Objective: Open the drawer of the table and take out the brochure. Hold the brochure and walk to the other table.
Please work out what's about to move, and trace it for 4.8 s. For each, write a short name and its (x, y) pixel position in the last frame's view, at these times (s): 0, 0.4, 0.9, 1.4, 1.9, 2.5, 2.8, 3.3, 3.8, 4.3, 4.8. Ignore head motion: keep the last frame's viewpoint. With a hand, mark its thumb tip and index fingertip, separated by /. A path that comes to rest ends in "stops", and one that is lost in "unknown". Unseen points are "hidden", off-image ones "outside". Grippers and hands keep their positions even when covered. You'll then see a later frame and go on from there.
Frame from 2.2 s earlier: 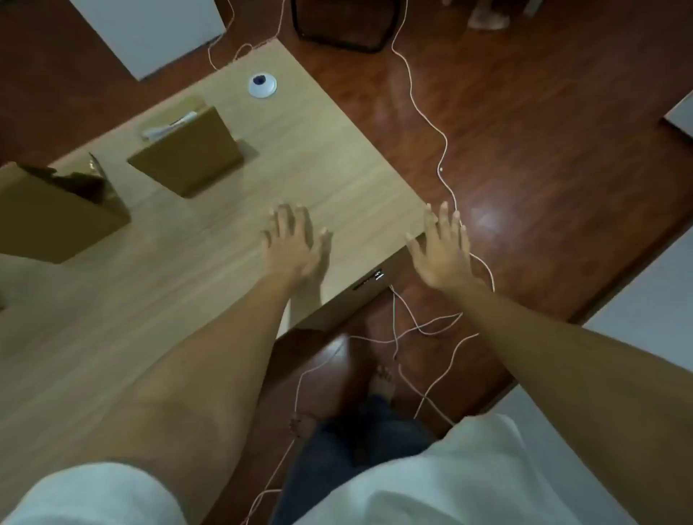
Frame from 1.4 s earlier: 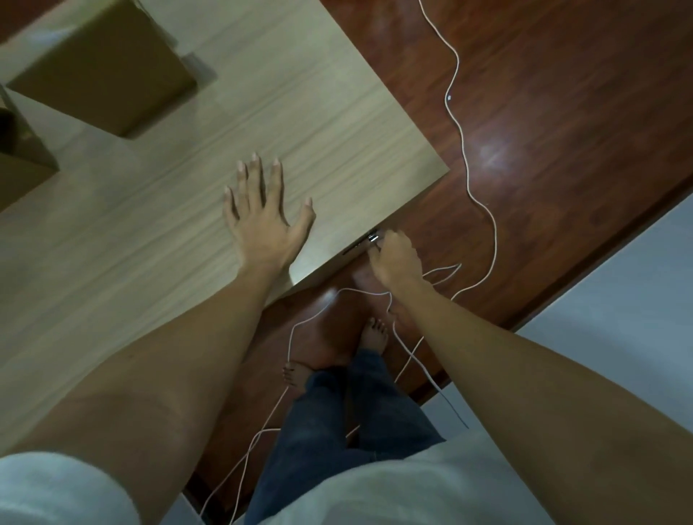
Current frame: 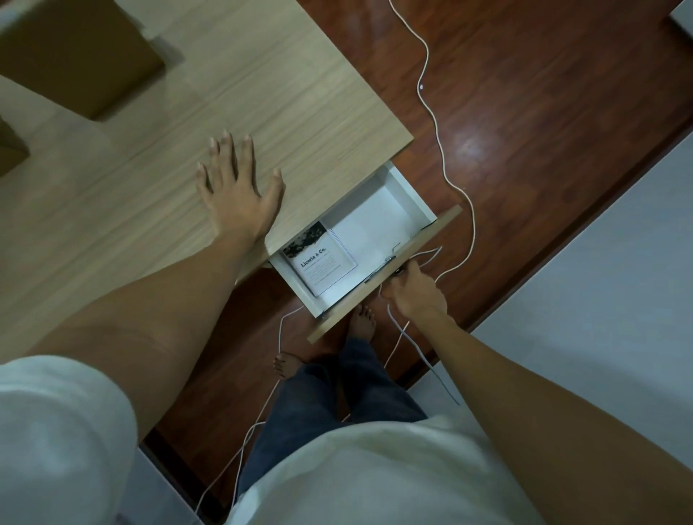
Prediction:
stack of mixed brochures: (319, 258) (319, 258) (319, 258) (324, 259) (322, 259) (326, 257) (341, 254) (356, 274) (411, 250) (494, 151) (599, 11)
left hand: (274, 172)/(243, 137) (263, 189)/(244, 160) (277, 246)/(290, 245) (317, 267)/(307, 261) (310, 275)/(300, 269) (308, 267)/(304, 267) (319, 261)/(330, 274) (324, 287)/(344, 289) (368, 238)/(381, 245) (449, 140)/(452, 161) (547, 5)/(553, 30)
right hand: (395, 277)/(401, 269) (381, 288)/(395, 296) (349, 235)/(355, 248) (336, 244)/(343, 229) (325, 250)/(341, 242) (334, 260)/(344, 248) (357, 268)/(353, 263) (377, 263)/(366, 265) (436, 250)/(423, 242) (529, 152)/(513, 157) (616, 17)/(610, 27)

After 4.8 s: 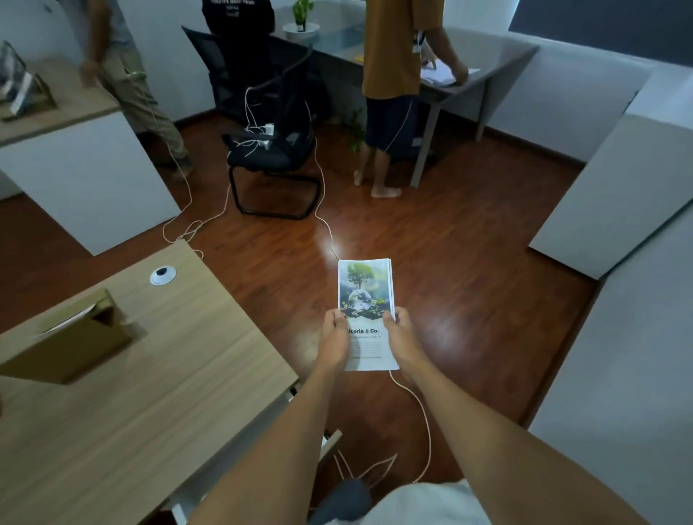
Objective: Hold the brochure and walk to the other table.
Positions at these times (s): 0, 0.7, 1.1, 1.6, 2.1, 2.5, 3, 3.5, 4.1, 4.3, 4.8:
stack of mixed brochures: (367, 314) (370, 221) (344, 161) (311, 139) (257, 134) (184, 124) (137, 124) (82, 128) outside outside outside
left hand: (339, 312)/(348, 322) (349, 232)/(356, 234) (326, 172)/(333, 174) (293, 154)/(301, 153) (244, 152)/(251, 149) (172, 141)/(178, 139) (129, 141)/(135, 138) (77, 144)/(83, 140) outside outside outside
right hand: (384, 313)/(381, 318) (381, 223)/(380, 228) (354, 164)/(353, 169) (318, 142)/(318, 145) (264, 132)/(264, 138) (192, 123)/(192, 127) (143, 121)/(143, 126) (86, 126)/(89, 131) outside outside outside

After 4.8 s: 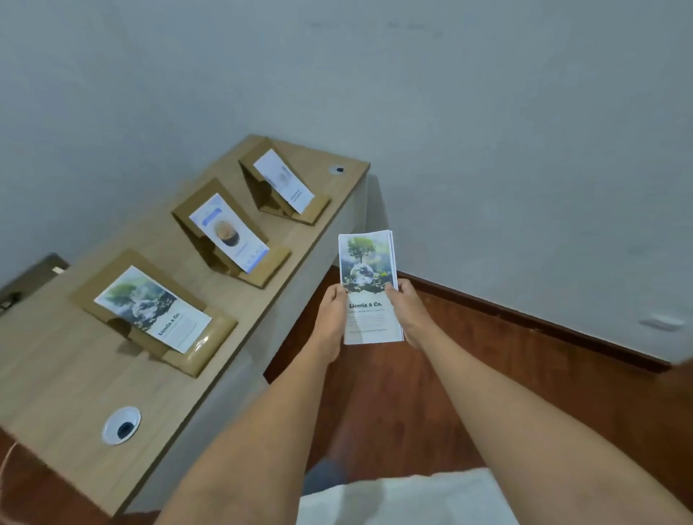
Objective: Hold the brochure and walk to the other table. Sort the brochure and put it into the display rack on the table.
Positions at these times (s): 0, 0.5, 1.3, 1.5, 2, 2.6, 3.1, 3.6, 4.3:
stack of mixed brochures: (370, 287) (282, 254) (180, 275) (178, 286) (164, 291) (168, 296) (165, 289) (163, 296) (156, 294)
left hand: (346, 287)/(357, 295) (259, 262)/(271, 264) (163, 291)/(175, 293) (161, 303)/(172, 304) (145, 306)/(150, 304) (135, 314)/(148, 307) (136, 308)/(149, 301) (129, 314)/(148, 310) (121, 313)/(137, 309)
right hand: (386, 285)/(384, 290) (291, 245)/(289, 248) (184, 269)/(188, 263) (182, 280)/(192, 268) (172, 281)/(184, 282) (173, 284)/(170, 278) (173, 279)/(161, 271) (168, 289)/(151, 268) (170, 274)/(176, 271)

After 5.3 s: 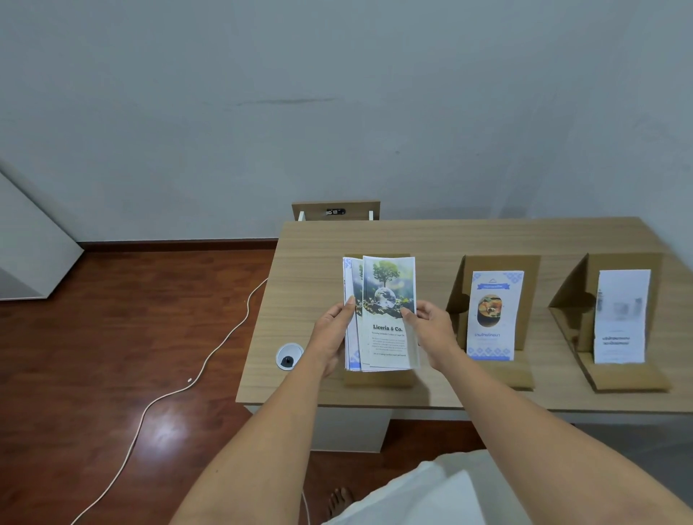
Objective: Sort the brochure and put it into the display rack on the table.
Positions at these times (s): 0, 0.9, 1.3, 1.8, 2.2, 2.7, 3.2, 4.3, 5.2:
stack of mixed brochures: (381, 314) (383, 313) (384, 313) (382, 318) (380, 320) (375, 323) (362, 322) (337, 313) (311, 312)
left hand: (355, 303)/(363, 310) (360, 299)/(366, 305) (360, 301)/(365, 308) (358, 313)/(364, 312) (361, 312)/(362, 310) (358, 313)/(355, 309) (349, 314)/(347, 310) (335, 303)/(333, 300) (299, 304)/(297, 302)
right hand: (405, 309)/(403, 307) (406, 309)/(405, 305) (405, 309)/(404, 305) (401, 311)/(400, 306) (395, 314)/(396, 301) (386, 316)/(391, 307) (393, 308)/(383, 314) (395, 297)/(389, 307) (400, 299)/(395, 309)

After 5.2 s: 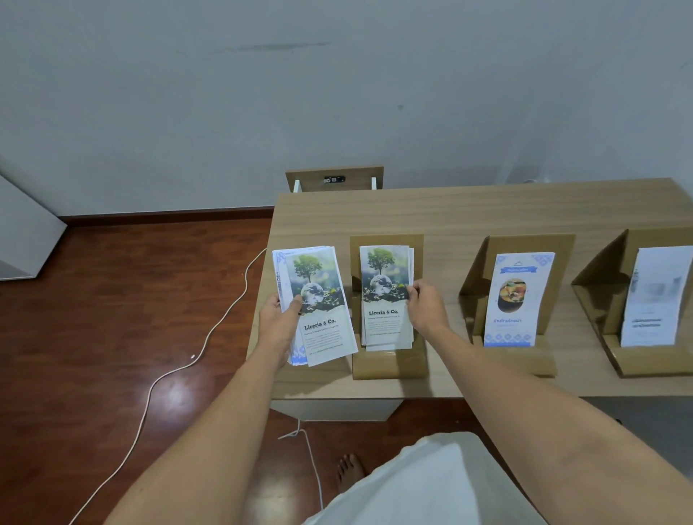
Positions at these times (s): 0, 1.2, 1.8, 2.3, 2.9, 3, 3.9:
stack of mixed brochures: (315, 305) (338, 317) (398, 327) (339, 345) (257, 345) (254, 344) (261, 345)
green tree brochure: hidden hidden hidden (381, 331) (324, 312) (323, 309) (312, 328)
left hand: (301, 297)/(298, 295) (323, 309)/(323, 307) (382, 317)/(380, 315) (336, 334)/(338, 331) (236, 340)/(240, 336) (231, 339)/(237, 335) (236, 340)/(243, 338)
right hand: (412, 286)/(407, 297) (402, 291)/(400, 304) (414, 325)/(424, 332) (393, 314)/(393, 335) (342, 306)/(339, 318) (340, 310)/(330, 313) (316, 316)/(319, 319)

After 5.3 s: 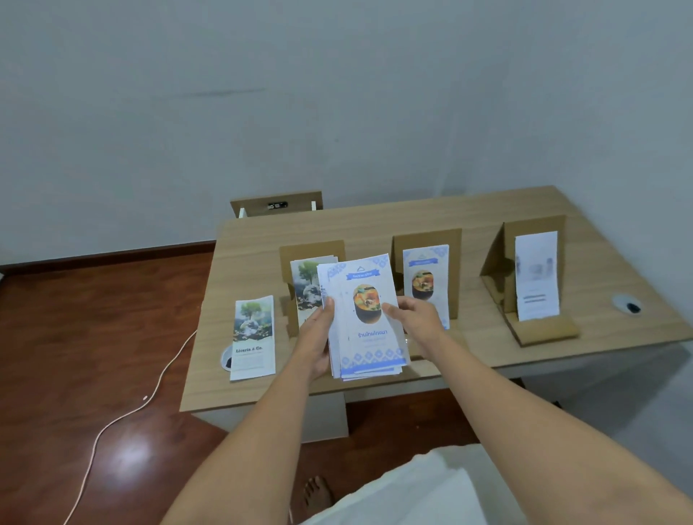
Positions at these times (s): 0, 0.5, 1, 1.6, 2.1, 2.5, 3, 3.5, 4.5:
stack of mixed brochures: (365, 317) (387, 324) (393, 321) (410, 327) (406, 324) (400, 319) (398, 317) (375, 311) (372, 321)
bunch of blue food brochures: hidden hidden hidden hidden hidden hidden hidden (415, 305) (431, 287)
left hand: (338, 301)/(345, 300) (361, 306)/(368, 307) (368, 303)/(377, 307) (383, 310)/(390, 313) (375, 305)/(383, 309) (371, 299)/(378, 302) (373, 295)/(380, 299) (363, 291)/(368, 295) (350, 302)/(355, 305)
right hand: (385, 303)/(383, 304) (406, 312)/(404, 307) (406, 311)/(406, 307) (431, 304)/(427, 289) (430, 302)/(425, 293) (419, 297)/(419, 285) (420, 301)/(421, 300) (431, 290)/(431, 290) (450, 277)/(449, 277)

